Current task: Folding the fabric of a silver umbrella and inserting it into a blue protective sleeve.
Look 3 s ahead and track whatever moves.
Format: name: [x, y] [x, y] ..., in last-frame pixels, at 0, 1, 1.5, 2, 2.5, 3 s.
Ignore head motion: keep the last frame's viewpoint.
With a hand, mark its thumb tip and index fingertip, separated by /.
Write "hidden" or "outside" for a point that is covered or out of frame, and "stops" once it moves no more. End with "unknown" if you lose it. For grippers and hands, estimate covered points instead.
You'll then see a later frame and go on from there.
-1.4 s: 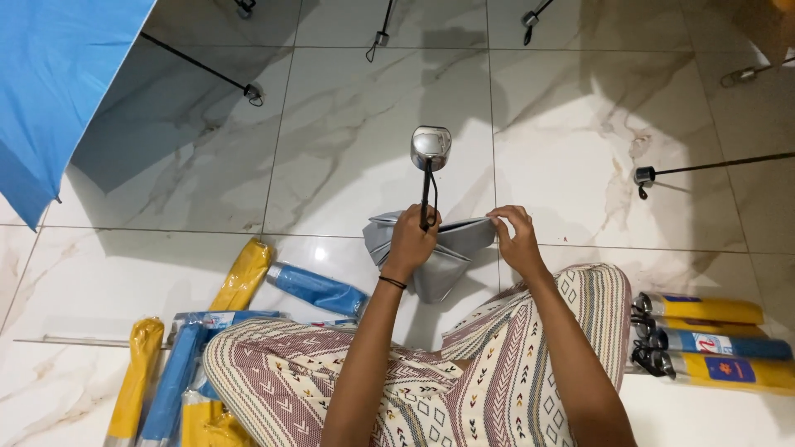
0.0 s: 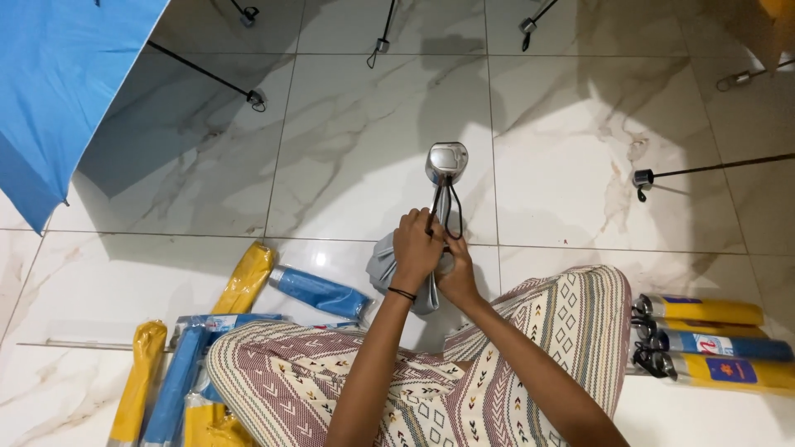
silver folding umbrella with blue lining: [416, 258] [442, 219] [461, 208] [455, 212] [451, 214] [444, 205]
left hand: [434, 224]/[435, 227] [446, 255]/[441, 249] [460, 255]/[418, 230] [451, 244]/[408, 217] [426, 233]/[403, 220] [439, 237]/[410, 216]
right hand: [436, 264]/[438, 228] [461, 222]/[466, 214] [486, 218]/[477, 210] [474, 217]/[474, 218] [472, 209]/[467, 215] [452, 223]/[444, 221]

